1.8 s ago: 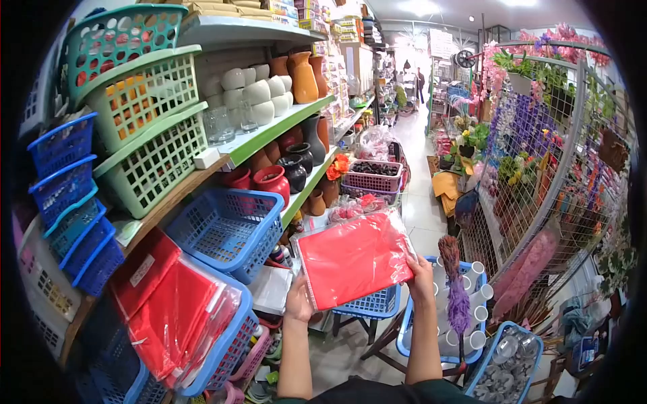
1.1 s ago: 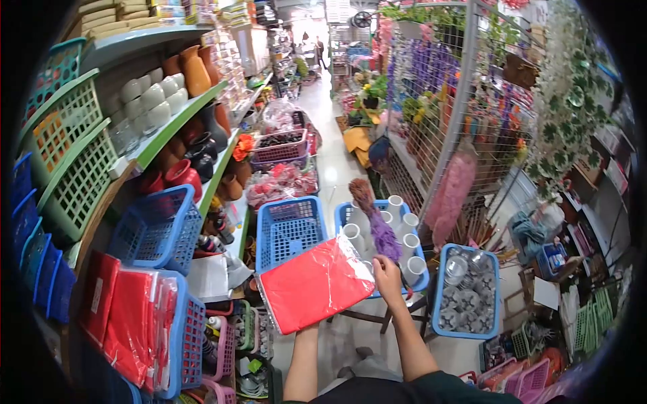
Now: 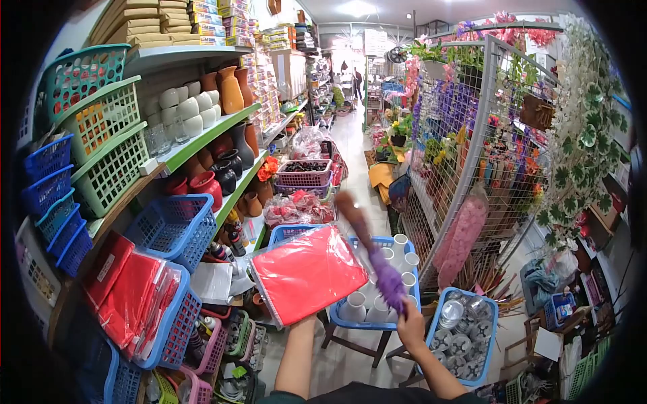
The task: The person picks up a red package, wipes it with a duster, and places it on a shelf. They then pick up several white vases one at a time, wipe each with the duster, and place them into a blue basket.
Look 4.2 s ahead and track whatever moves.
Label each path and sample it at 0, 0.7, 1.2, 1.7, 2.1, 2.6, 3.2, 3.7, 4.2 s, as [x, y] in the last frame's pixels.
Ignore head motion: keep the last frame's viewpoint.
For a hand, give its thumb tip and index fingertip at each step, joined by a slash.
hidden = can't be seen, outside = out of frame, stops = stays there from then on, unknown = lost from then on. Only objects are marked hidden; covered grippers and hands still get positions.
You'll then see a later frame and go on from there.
red plastic-wrapped package: hidden hidden hidden hidden hidden [337, 279] [316, 287] hidden hidden
purple and brown duster: [374, 255] [349, 257] [339, 268] [379, 239] [371, 253] [358, 225] [358, 225] [369, 253] [347, 232]
right hand: [399, 316]/[396, 301] [392, 321]/[391, 311] [393, 327]/[391, 317] [395, 292]/[398, 277] [386, 294]/[388, 280] [379, 278]/[363, 272] [315, 317]/[307, 295] [383, 287]/[388, 271] [378, 301]/[380, 280]

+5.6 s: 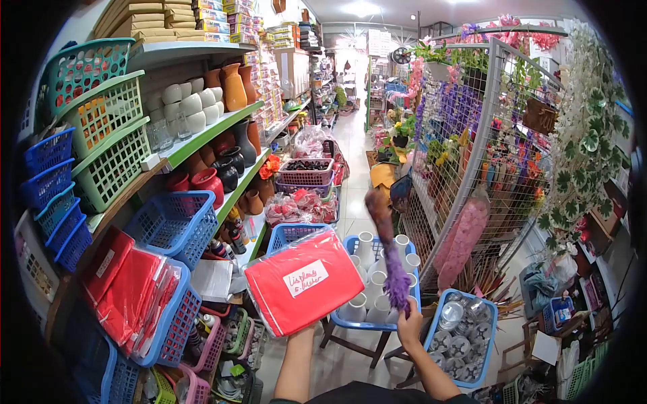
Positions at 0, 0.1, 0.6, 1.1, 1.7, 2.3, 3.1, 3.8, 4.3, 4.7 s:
red plastic-wrapped package: hidden hidden hidden hidden [304, 277] [214, 307] [157, 315] [133, 292] stops
purple and brown duster: [389, 252] [370, 254] [379, 243] [368, 247] [362, 251] stops
right hand: [402, 313]/[403, 300] [395, 320]/[396, 308] [386, 290]/[391, 275] [376, 275]/[381, 264] [361, 268]/[356, 258] [259, 277]/[251, 268] [191, 282]/[187, 265] [153, 269]/[152, 247] [154, 275]/[153, 252] [183, 304]/[177, 279]

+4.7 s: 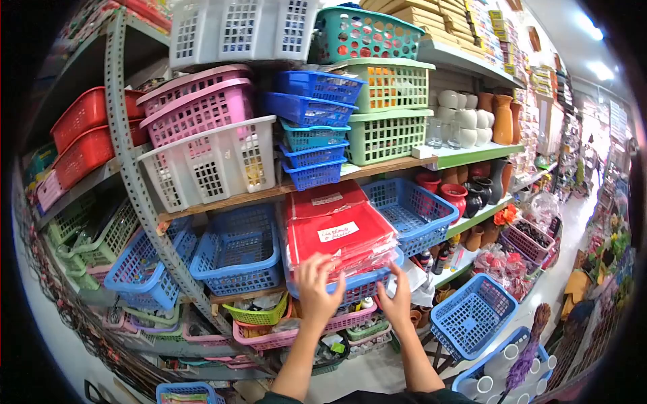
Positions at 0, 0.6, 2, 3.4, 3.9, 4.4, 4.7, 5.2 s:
purple and brown duster: [529, 348] [529, 348] [539, 348] [523, 403] [483, 384] [496, 377] [532, 352] [512, 369]
white ceramic vase: [472, 389] [472, 389] [472, 389] [489, 354] [485, 348] [475, 355] [487, 380] [481, 377]
left hand: [341, 275]/[335, 264] [430, 328]/[433, 323] [498, 370]/[501, 365] [492, 328]/[498, 334] [471, 340]/[481, 343] [489, 329]/[501, 331] [509, 344]/[518, 354] [511, 338]/[517, 353]
right hand: [381, 284]/[394, 263] [440, 333]/[456, 318] [509, 391]/[522, 385] outside outside outside outside outside

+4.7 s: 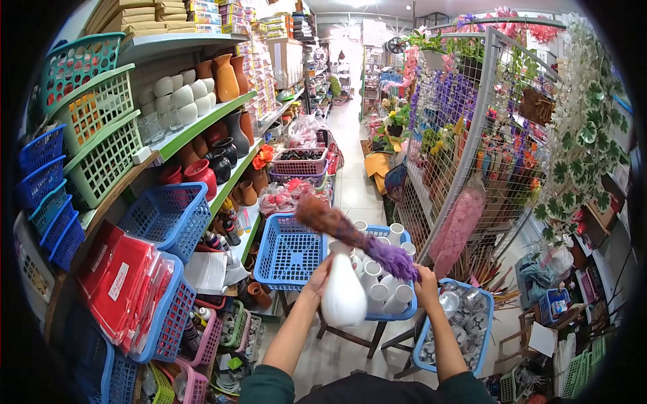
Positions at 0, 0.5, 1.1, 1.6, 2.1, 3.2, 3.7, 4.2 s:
purple and brown duster: [360, 240] [357, 264] [349, 267] [344, 295] [340, 289] [340, 236] [309, 262] [302, 269]
white ceramic vase: [343, 290] [336, 291] [340, 292] [324, 273] [324, 281] [323, 292] [287, 315] [277, 320]
left hand: [330, 252]/[347, 252] [328, 246]/[347, 251] [324, 249]/[339, 251] [309, 247]/[327, 250] [316, 248]/[335, 247] [305, 257]/[326, 259] [262, 285]/[279, 285] [253, 291]/[270, 291]
right hand: [415, 281]/[413, 268] [418, 292]/[415, 279] [410, 291]/[407, 279] [412, 300]/[408, 288] [408, 303]/[405, 288] [381, 289]/[384, 278] [317, 290]/[319, 279] [308, 291]/[310, 278]

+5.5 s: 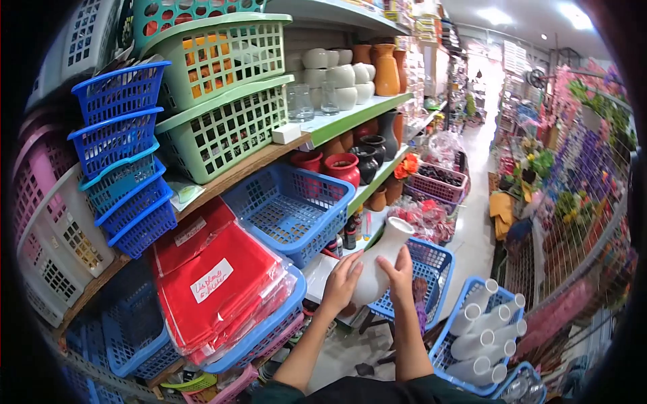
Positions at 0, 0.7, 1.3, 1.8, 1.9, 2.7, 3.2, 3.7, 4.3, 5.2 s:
white ceramic vase: [377, 265] [382, 214] [378, 196] [381, 195] [380, 192] [352, 211] stops
blue plastic basket: [288, 210] [289, 206] [299, 211] [300, 219] [301, 222] [300, 218] [301, 216] [306, 219] stops
left hand: [360, 264]/[359, 251] [321, 243]/[314, 225] [335, 251]/[336, 230] [345, 263]/[348, 243] [348, 267]/[352, 246] [348, 261]/[347, 247] [349, 262]/[346, 248] [365, 273]/[365, 260] [454, 354]/[460, 342] [486, 345]/[486, 327]
right hand: [379, 258]/[388, 243] [401, 200]/[392, 193] [396, 179]/[390, 170] [397, 179]/[388, 173] [397, 175]/[389, 170] [349, 205]/[348, 187] [353, 207]/[362, 183] [374, 243]/[392, 219] [452, 358]/[468, 343] [490, 337]/[497, 329]

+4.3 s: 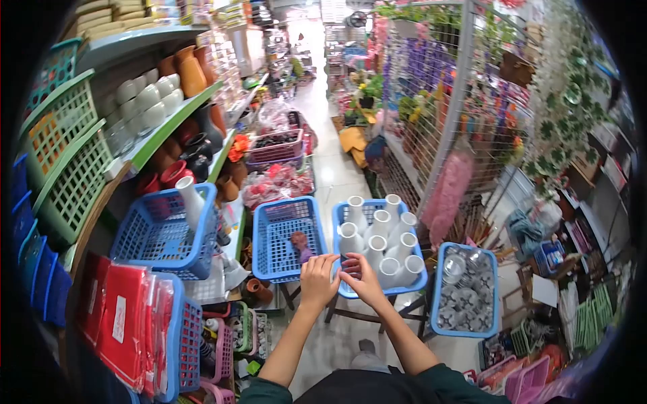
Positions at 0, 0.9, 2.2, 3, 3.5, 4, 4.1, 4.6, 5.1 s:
purple and brown duster: [303, 248] [303, 248] [301, 248] [290, 192] [299, 236] [287, 212] [290, 221] [290, 202] [298, 209]
white ceramic vase: [373, 254] [375, 247] [266, 270] [268, 238] [272, 223] [271, 240] [272, 240] [286, 240] [286, 244]
left hand: [339, 270]/[336, 258] [381, 249]/[369, 236] [249, 272]/[258, 264] [245, 232]/[269, 226] [251, 219]/[271, 217] [251, 218]/[272, 215] [248, 217]/[269, 214] [265, 212]/[280, 214] [265, 213]/[279, 209]
right hand: [340, 274]/[347, 255] [379, 241]/[383, 232] [305, 271]/[314, 259] [335, 232]/[334, 218] [366, 220]/[354, 209] [352, 212]/[344, 201] [356, 217]/[346, 206] [351, 213]/[347, 201] [359, 215]/[353, 206]

